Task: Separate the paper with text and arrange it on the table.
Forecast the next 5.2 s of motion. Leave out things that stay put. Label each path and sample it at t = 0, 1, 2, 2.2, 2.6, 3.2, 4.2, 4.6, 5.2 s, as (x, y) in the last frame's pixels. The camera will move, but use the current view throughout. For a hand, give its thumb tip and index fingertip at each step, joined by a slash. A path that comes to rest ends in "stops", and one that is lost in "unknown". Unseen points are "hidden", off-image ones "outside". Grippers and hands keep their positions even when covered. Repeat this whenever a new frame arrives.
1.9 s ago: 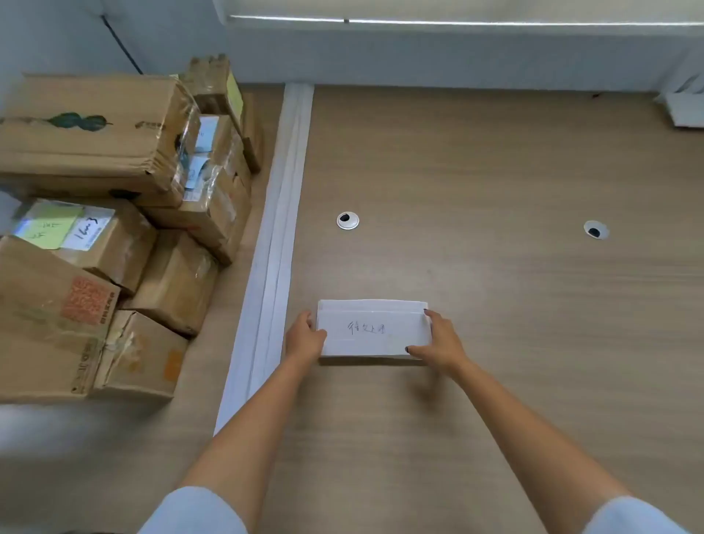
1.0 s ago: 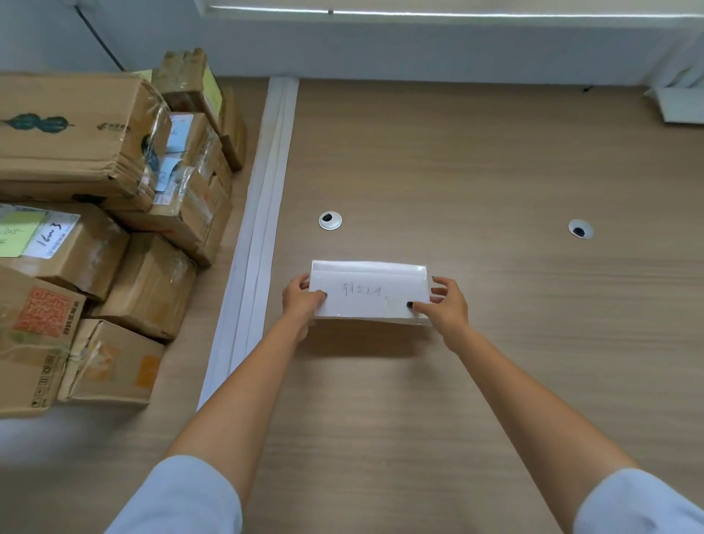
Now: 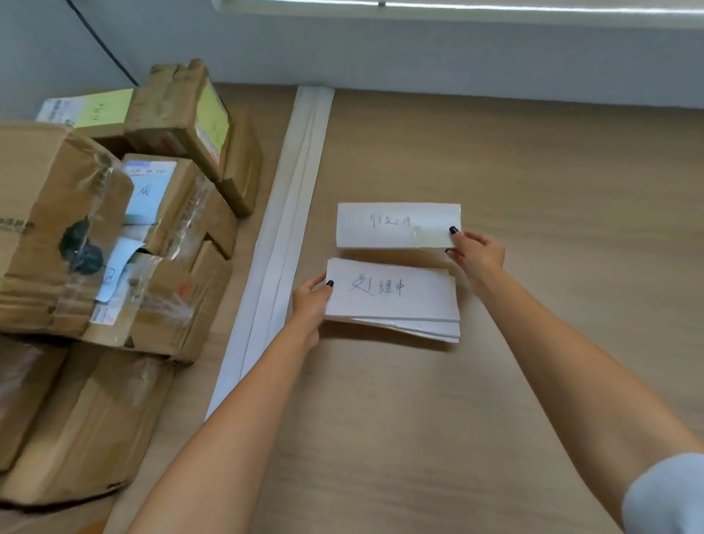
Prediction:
narrow white card reading 待处理: (398, 226) (381, 162) stops
white card reading 处理中: (392, 291) (394, 242) (491, 272) (525, 275) (556, 264) (532, 179) (502, 176) stops
white card reading 已完成: hidden hidden hidden hidden hidden (521, 254) (567, 257) (679, 284) outside
left hand: (331, 284)/(327, 274) (336, 237)/(335, 227) (429, 275)/(432, 264) (470, 289)/(459, 262) (513, 287)/(494, 262) (484, 257)/(479, 235) (520, 270)/(508, 247) (640, 297)/(602, 269) outside
right hand: (449, 230)/(458, 234) (417, 170)/(433, 161) (560, 290)/(574, 298) (608, 292)/(642, 301) (663, 270)/(660, 269) (593, 196)/(596, 189) (668, 245)/(659, 257) outside outside

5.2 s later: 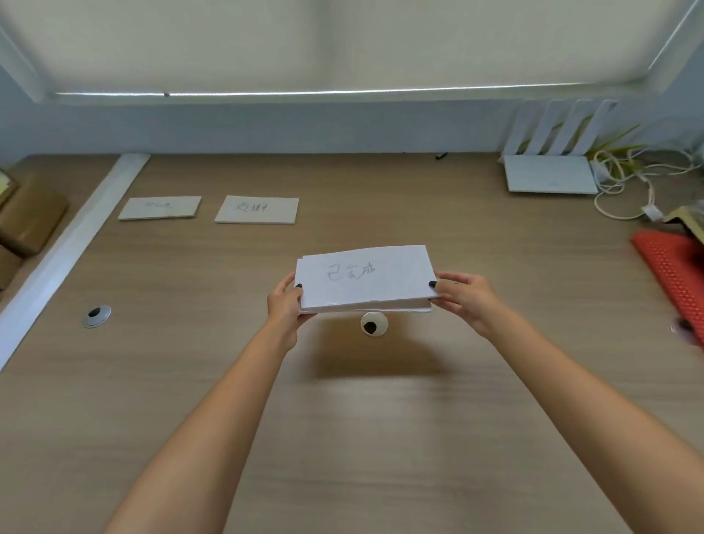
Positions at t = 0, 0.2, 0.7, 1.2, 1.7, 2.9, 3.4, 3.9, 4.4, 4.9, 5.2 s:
white card reading 已完成: (366, 276) (376, 262) (369, 220) (365, 214) stops
white card reading 异常: hidden (362, 302) (350, 279) (352, 267) (395, 278) (522, 288) (490, 241) (484, 217) stops
left hand: (303, 294)/(298, 273) (302, 298)/(301, 278) (299, 280)/(301, 265) (302, 268)/(303, 252) (334, 291)/(332, 267) (503, 306)/(483, 284) (459, 246)/(454, 237) (453, 224)/(453, 213) (495, 247)/(494, 228) (616, 351)/(603, 299) (575, 464)/(555, 396)
right hand: (430, 287)/(432, 277) (431, 270)/(434, 263) (406, 229)/(411, 225) (409, 222)/(416, 220) (459, 282)/(454, 276) (616, 308)/(603, 286) (550, 256)/(548, 239) (539, 230)/(541, 212) (576, 253)/(579, 229) (669, 350)/(659, 297) (626, 470)/(610, 391)

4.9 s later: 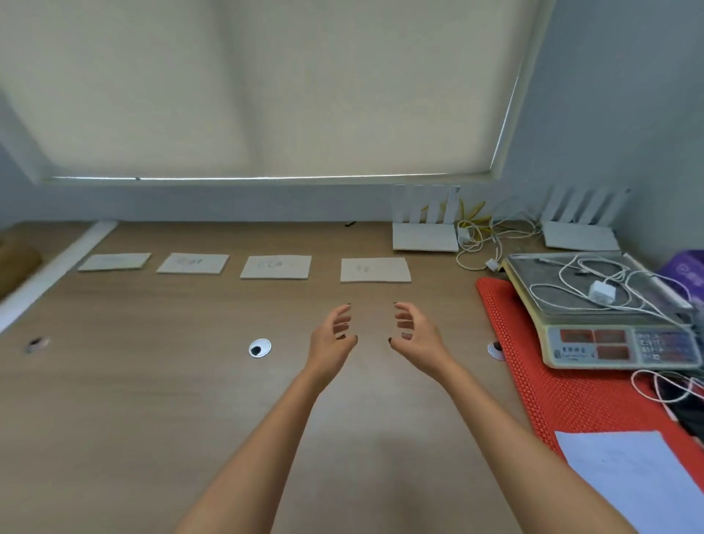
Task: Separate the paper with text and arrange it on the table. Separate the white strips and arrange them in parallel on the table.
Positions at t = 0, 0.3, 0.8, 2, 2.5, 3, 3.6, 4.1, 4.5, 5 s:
left hand: (351, 338)/(350, 306) (291, 400)/(290, 360) (94, 442)/(106, 388) outside outside outside outside outside outside outside
right hand: (390, 339)/(393, 307) (323, 405)/(330, 358) (116, 447)/(151, 385) outside outside outside outside outside outside outside

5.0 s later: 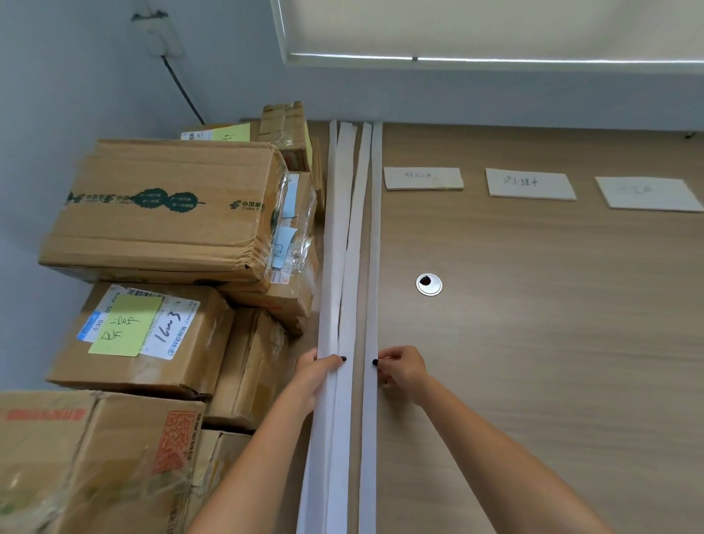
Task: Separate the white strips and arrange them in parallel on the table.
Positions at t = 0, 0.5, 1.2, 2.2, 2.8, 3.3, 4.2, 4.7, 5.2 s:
long white strip: (349, 325) (357, 325) (452, 342) (525, 330) (520, 325) (514, 337) stops
left hand: (345, 359)/(335, 355) (356, 354)/(347, 345) (396, 377)/(397, 354) (510, 359)/(502, 334) (512, 347)/(507, 324) (548, 350)/(546, 331) outside outside outside
right hand: (380, 364)/(376, 362) (361, 341)/(354, 353) (457, 375)/(447, 368) (545, 369)/(533, 368) (536, 359)/(530, 359) (564, 344)/(548, 342) outside outside outside

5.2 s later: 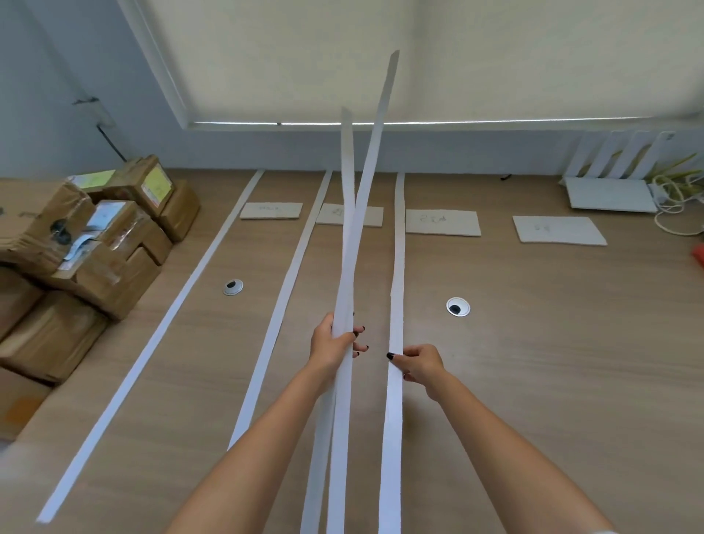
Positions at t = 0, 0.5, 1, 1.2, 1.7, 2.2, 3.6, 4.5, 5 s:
long white strip: (396, 336) (399, 335) (394, 350) stops
long white strip: (343, 308) (350, 307) (357, 316) (354, 319) (382, 325) (519, 362) (549, 372) stops
long white strip: (345, 325) (352, 321) (361, 329) (359, 330) (387, 334) (456, 343) (551, 342) outside outside
left hand: (352, 332)/(350, 317) (359, 325)/(357, 312) (369, 338)/(368, 324) (366, 340)/(364, 326) (394, 349)/(394, 340) (494, 366)/(484, 345) (606, 358)/(594, 339) outside outside
right hand: (389, 356)/(391, 360) (399, 365)/(415, 370) (399, 398)/(412, 387) (395, 400)/(407, 388) (393, 376)/(374, 367) (542, 411)/(528, 394) (616, 391)/(591, 384) outside outside

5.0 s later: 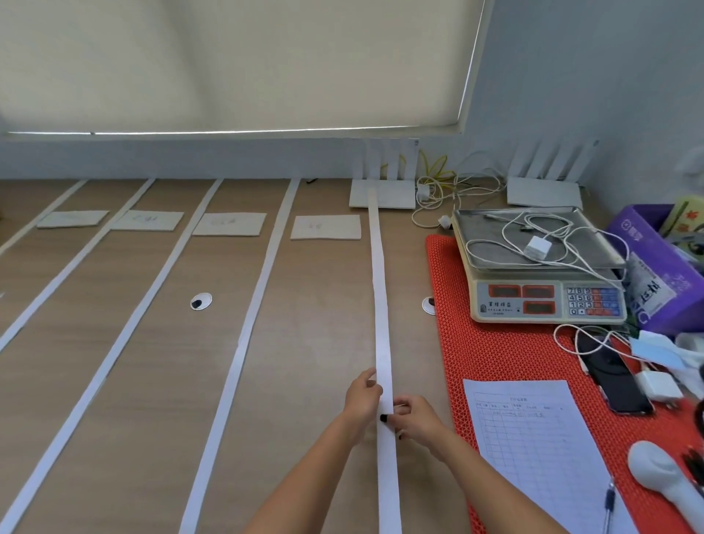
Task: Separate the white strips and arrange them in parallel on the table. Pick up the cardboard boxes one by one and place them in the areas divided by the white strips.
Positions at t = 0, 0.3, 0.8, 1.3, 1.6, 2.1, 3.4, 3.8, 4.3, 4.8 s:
left hand: (373, 389)/(375, 369) (362, 389)/(366, 372) (341, 366)/(344, 349) (307, 360)/(308, 327) (246, 355)/(250, 315) (41, 354)/(60, 312) outside outside outside outside
right hand: (382, 415)/(381, 408) (372, 415)/(374, 417) (379, 391)/(385, 385) (338, 375)/(337, 337) (280, 369)/(291, 325) (83, 363)/(111, 320) outside outside outside outside

